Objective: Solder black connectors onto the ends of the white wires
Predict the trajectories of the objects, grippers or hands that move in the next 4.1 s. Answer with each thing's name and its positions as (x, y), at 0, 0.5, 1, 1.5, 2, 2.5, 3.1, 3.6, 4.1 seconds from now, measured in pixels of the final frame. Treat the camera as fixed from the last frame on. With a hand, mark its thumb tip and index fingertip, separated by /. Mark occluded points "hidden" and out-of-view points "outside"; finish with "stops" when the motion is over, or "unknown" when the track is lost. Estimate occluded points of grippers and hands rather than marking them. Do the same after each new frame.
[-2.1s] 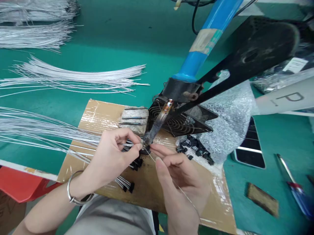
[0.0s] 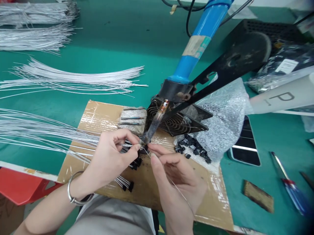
thin silver solder wire: (173, 183) (171, 183) (170, 182) (170, 183) (169, 183) (170, 184) (189, 178) (223, 191) (220, 185)
white wire set with black connector: (74, 146) (73, 146) (72, 145) (72, 146) (73, 146) (73, 146) (69, 146) (58, 136) hidden
left hand: (138, 145)/(138, 148) (138, 146)/(138, 150) (138, 146)/(138, 150) (139, 146)/(139, 150) (138, 147)/(139, 151) (138, 147)/(138, 151) (134, 149)/(134, 154) (109, 124)/(113, 124) (104, 90)/(109, 95)
right hand: (153, 154)/(155, 164) (152, 156)/(154, 166) (151, 156)/(154, 166) (150, 155)/(153, 165) (151, 155)/(152, 164) (150, 156)/(151, 163) (174, 153)/(174, 161) (217, 166)/(206, 166) (220, 167)/(202, 165)

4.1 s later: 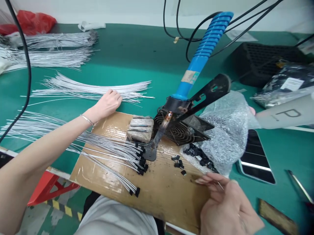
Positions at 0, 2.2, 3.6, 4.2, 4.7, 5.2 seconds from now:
thin silver solder wire: (228, 198) hidden (165, 193) (171, 187) (171, 191) (174, 188)
small bunch of white wires: hidden (46, 122) (79, 148) (86, 149) stops
left hand: (116, 100)/(120, 104) (107, 130)/(106, 134) (128, 172)/(136, 167) (143, 167)/(139, 173) (143, 168)/(139, 175) (144, 171)/(139, 178)

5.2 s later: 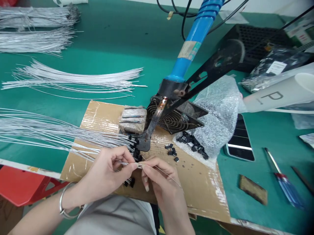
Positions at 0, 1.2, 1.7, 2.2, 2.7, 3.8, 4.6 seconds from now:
thin silver solder wire: (168, 177) (165, 177) (167, 178) (165, 176) (167, 177) (170, 176) (206, 189)
left hand: (137, 163)/(132, 171) (138, 158)/(135, 167) (138, 157)/(135, 166) (137, 157)/(136, 166) (136, 158)/(136, 166) (138, 159)/(137, 167) (135, 155)/(136, 158)
right hand: (144, 163)/(140, 168) (147, 162)/(142, 164) (150, 159)/(142, 158) (143, 162)/(141, 162) (144, 162)/(142, 165) (148, 162)/(145, 165) (177, 160)/(180, 159)

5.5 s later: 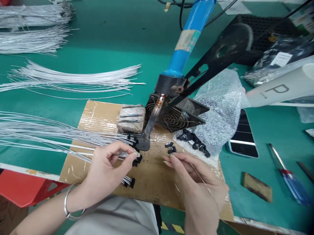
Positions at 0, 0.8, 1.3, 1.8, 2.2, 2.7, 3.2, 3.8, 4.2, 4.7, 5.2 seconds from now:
thin silver solder wire: (202, 180) (174, 177) (174, 177) (174, 177) (174, 178) (173, 178) (171, 179) (167, 181) (169, 182) (172, 178) (174, 176)
small bunch of white wires: (71, 148) (75, 147) (75, 147) (75, 147) (75, 148) (76, 147) (76, 147) (75, 146) (75, 145) stops
small black connector: (171, 155) (142, 157) (142, 157) (142, 158) (143, 158) (142, 158) (142, 159) (144, 153) (144, 149) (145, 147) (144, 144)
left hand: (131, 154)/(132, 158) (137, 155)/(138, 161) (138, 154)/(138, 162) (137, 156)/(139, 164) (137, 156)/(139, 164) (137, 156)/(139, 162) (138, 157)/(139, 163) (136, 151)/(137, 157) (136, 148)/(137, 154) (137, 146)/(138, 152) (137, 143)/(138, 148)
right hand: (171, 156)/(174, 156) (144, 152)/(144, 156) (145, 152)/(145, 158) (145, 152)/(145, 158) (146, 152)/(145, 159) (145, 153)/(144, 160) (145, 154)/(145, 159) (165, 159)/(164, 175) (156, 158)/(157, 173) (153, 157)/(157, 168) (153, 153)/(157, 163)

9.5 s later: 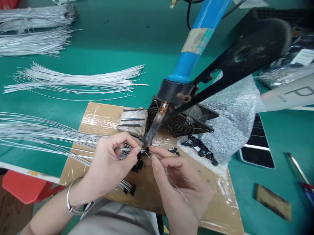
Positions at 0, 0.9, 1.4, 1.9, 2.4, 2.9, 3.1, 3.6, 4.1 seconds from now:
thin silver solder wire: (175, 186) (174, 186) (174, 187) (173, 187) (173, 187) (172, 188) (172, 188) (171, 188) (228, 179)
small bunch of white wires: (73, 149) (72, 149) (72, 149) (73, 149) (73, 149) (72, 150) (73, 150) (73, 149) (55, 139)
left hand: (137, 149)/(137, 154) (138, 150)/(138, 155) (137, 151)/(137, 156) (137, 150)/(138, 155) (136, 151)/(137, 156) (136, 151)/(138, 157) (136, 150)/(137, 156) (137, 150)/(137, 155) (114, 140)/(120, 138)

